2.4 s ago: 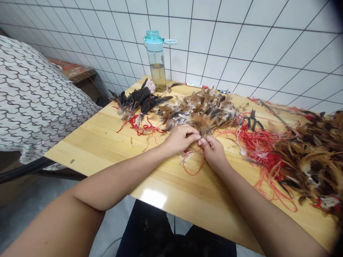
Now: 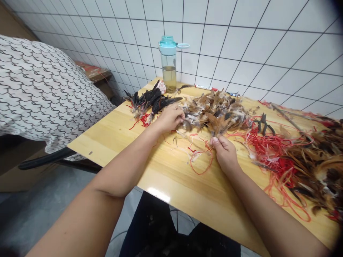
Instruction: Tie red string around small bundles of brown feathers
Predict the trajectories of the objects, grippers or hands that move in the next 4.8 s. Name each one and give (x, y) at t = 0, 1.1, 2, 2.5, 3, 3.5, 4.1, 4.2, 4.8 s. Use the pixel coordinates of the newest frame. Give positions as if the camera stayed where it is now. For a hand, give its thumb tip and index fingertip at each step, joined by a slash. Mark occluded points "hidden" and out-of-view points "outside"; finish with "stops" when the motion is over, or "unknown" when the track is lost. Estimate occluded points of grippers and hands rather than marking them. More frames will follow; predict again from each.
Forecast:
small bundle of brown feathers: (216, 127) (211, 130) (213, 128) (211, 130) (208, 130) (217, 125) (223, 123) stops
left hand: (181, 120)/(183, 120) (210, 139)/(207, 136) (203, 134)/(205, 134) (212, 141)/(207, 142) (211, 141)/(208, 139) (201, 129)/(202, 126) (185, 121)/(188, 121) (186, 121)/(189, 120) (198, 127)/(194, 128)
right hand: (213, 138)/(211, 146) (208, 141)/(203, 146) (209, 138)/(208, 146) (206, 145)/(202, 150) (203, 143)/(203, 149) (213, 135)/(214, 144) (218, 133)/(217, 141) stops

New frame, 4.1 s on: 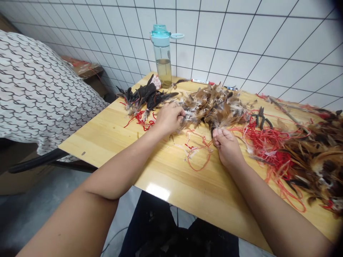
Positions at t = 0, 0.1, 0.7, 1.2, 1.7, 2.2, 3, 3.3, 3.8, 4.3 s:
small bundle of brown feathers: (220, 118) (220, 118) (219, 118) (208, 123) (212, 121) (217, 118) (215, 121) (210, 123) (214, 119) (217, 119)
left hand: (181, 117)/(184, 117) (182, 117)/(186, 116) (195, 123)/(191, 124) (207, 135)/(202, 132) (199, 124)/(196, 120) (190, 119)/(190, 118) (200, 127)/(201, 130) (205, 132)/(201, 133) (187, 112)/(192, 109) (193, 120)/(193, 119)
right hand: (215, 128)/(214, 136) (215, 128)/(214, 136) (215, 128)/(213, 136) (205, 134)/(205, 142) (207, 131)/(207, 139) (213, 129)/(212, 136) (211, 131)/(208, 137) (205, 134)/(204, 140) (208, 131)/(207, 138) (210, 129)/(209, 136)

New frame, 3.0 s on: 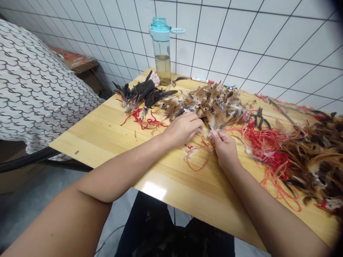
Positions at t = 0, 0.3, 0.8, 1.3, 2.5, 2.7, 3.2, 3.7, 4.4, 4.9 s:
left hand: (200, 127)/(201, 130) (205, 132)/(201, 133) (187, 111)/(192, 108) (192, 119)/(192, 118) (199, 123)/(197, 122) (177, 109)/(179, 108) (178, 113)/(179, 115) (184, 119)/(192, 119) (206, 128)/(199, 128) (206, 135)/(201, 134)
right hand: (211, 131)/(208, 137) (205, 134)/(203, 140) (208, 131)/(207, 138) (211, 129)/(209, 136) (205, 134)/(204, 140) (208, 130)/(207, 138) (210, 130)/(207, 138) (209, 130)/(208, 138) (210, 130)/(208, 137) (203, 136)/(203, 143)

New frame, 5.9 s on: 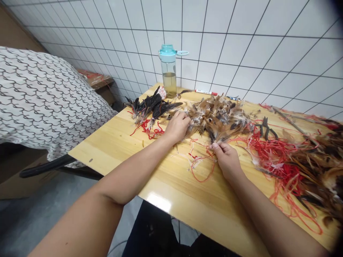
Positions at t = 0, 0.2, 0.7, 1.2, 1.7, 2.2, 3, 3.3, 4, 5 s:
left hand: (188, 123)/(190, 125) (196, 127)/(194, 128) (209, 144)/(206, 143) (195, 125)/(196, 126) (173, 118)/(173, 113) (166, 111)/(170, 110) (163, 116)/(166, 114) (166, 110)/(167, 112) (195, 127)/(191, 126) (204, 143)/(204, 144)

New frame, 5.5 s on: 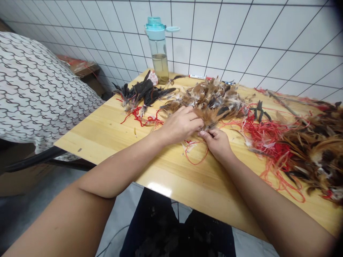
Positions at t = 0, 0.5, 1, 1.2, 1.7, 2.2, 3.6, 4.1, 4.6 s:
small bundle of brown feathers: (210, 119) (219, 112) (216, 114) (215, 115) (213, 118) hidden (213, 114) (210, 119) (211, 115)
left hand: (200, 125)/(199, 125) (183, 112)/(189, 111) (194, 115)/(196, 117) (202, 123)/(202, 124) (204, 128)/(204, 128) (188, 114)/(189, 115) (200, 125)/(201, 127) (202, 128)/(200, 129) (169, 109)/(171, 109)
right hand: (200, 132)/(200, 137) (213, 120)/(210, 128) unknown

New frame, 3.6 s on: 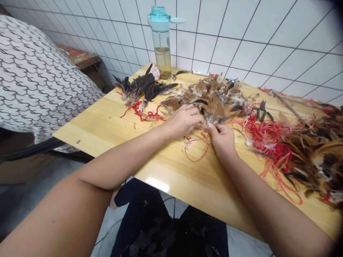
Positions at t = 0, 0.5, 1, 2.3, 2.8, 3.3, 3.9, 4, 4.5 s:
small bundle of brown feathers: (215, 112) (211, 117) (213, 113) (209, 116) (214, 111) (224, 108) (212, 112) (212, 112) (207, 114)
left hand: (201, 123)/(202, 124) (203, 126)/(201, 127) (170, 105)/(172, 105) (197, 124)/(196, 126) (190, 106)/(194, 104) (186, 109)/(188, 110) (202, 123)/(200, 124) (201, 119)/(199, 121) (199, 117)/(196, 118)
right hand: (207, 124)/(205, 130) (201, 130)/(202, 136) (206, 123)/(204, 128) (200, 128)/(199, 133) (208, 121)/(204, 128) (215, 118)/(209, 125) (205, 123)/(204, 132) (206, 122)/(204, 131) (202, 125)/(197, 131)

